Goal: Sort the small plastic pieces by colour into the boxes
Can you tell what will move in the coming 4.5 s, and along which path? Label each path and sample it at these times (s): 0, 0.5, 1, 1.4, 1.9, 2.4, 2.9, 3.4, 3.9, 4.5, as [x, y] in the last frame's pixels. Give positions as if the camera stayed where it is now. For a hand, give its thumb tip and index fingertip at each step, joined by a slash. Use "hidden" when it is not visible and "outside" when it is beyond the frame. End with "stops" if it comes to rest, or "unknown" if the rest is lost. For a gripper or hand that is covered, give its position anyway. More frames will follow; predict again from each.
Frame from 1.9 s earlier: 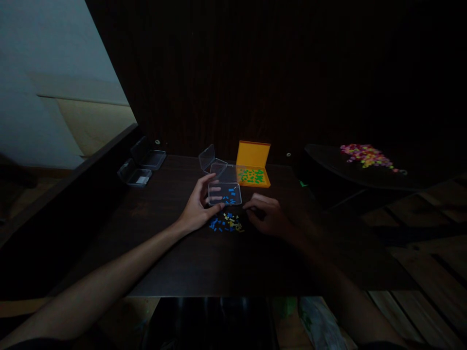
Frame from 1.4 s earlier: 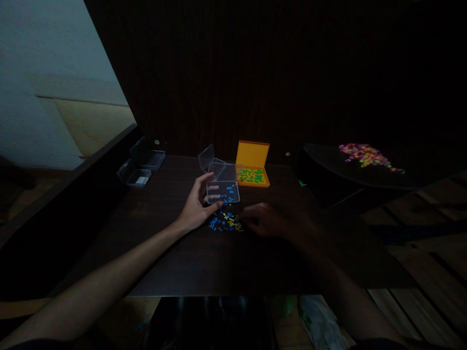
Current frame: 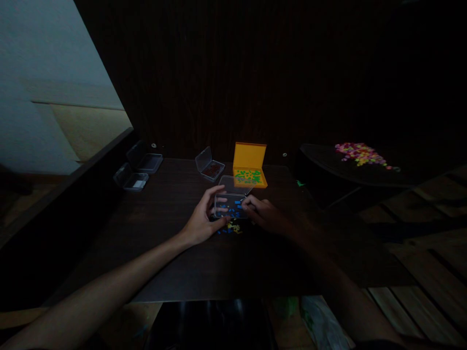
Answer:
clear plastic box with hinged lid: [232, 199] [232, 199] [232, 199] [232, 200] [220, 189] [222, 191] [226, 194] [223, 191] [219, 188] [217, 183]
left hand: [232, 218]/[225, 188] [232, 219]/[226, 189] [232, 219]/[227, 189] [232, 219]/[225, 189] [222, 206]/[211, 179] [224, 208]/[213, 181] [228, 213]/[219, 185] [227, 210]/[215, 182] [224, 207]/[212, 179] [219, 202]/[207, 175]
right hand: [243, 208]/[243, 210] [240, 212]/[240, 210] [239, 213]/[240, 212] [244, 208]/[243, 209] [234, 238]/[227, 231] [233, 223]/[228, 223] [233, 203]/[228, 203] [226, 197]/[220, 198] [224, 197]/[212, 196] [231, 228]/[234, 230]

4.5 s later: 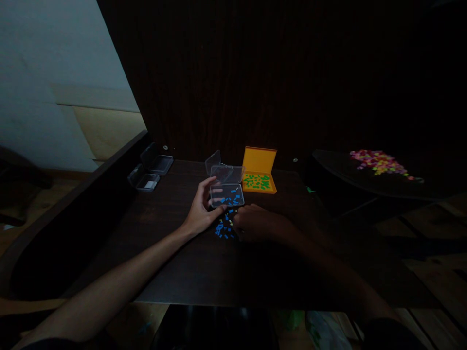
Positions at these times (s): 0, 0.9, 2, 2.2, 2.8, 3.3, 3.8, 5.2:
clear plastic box with hinged lid: [227, 188] [231, 193] [234, 198] [234, 198] [233, 198] [233, 197] [232, 196] [225, 188]
left hand: [229, 207]/[217, 179] [234, 212]/[223, 184] [239, 219]/[230, 190] [239, 221]/[231, 190] [240, 219]/[230, 190] [238, 220]/[229, 189] [237, 219]/[228, 188] [228, 205]/[216, 180]
right hand: [240, 233]/[242, 236] [239, 212]/[237, 212] [235, 204]/[232, 207] [236, 204]/[233, 208] [237, 201]/[230, 204] [237, 208]/[228, 213] [237, 208]/[225, 213] [230, 234]/[232, 231]

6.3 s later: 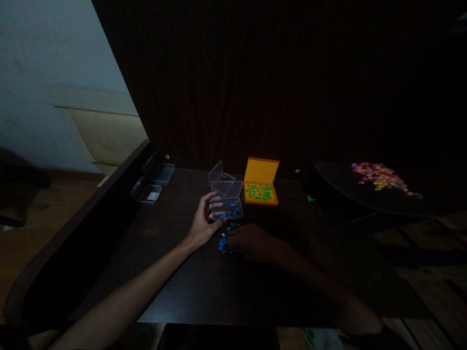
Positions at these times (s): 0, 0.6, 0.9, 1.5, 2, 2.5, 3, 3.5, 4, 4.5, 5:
left hand: [227, 219]/[216, 195] [228, 218]/[215, 193] [227, 218]/[214, 193] [228, 220]/[216, 195] [229, 222]/[218, 195] [230, 221]/[218, 196] [230, 221]/[218, 196] [233, 228]/[224, 200] stops
right hand: [238, 248]/[236, 252] [236, 243]/[237, 246] [239, 245]/[238, 246] [235, 259]/[234, 249] [234, 250]/[233, 253] [236, 247]/[233, 249] [233, 254]/[231, 247] [231, 227]/[232, 221] [225, 222]/[222, 215] [228, 218]/[226, 217] [223, 219]/[223, 213]

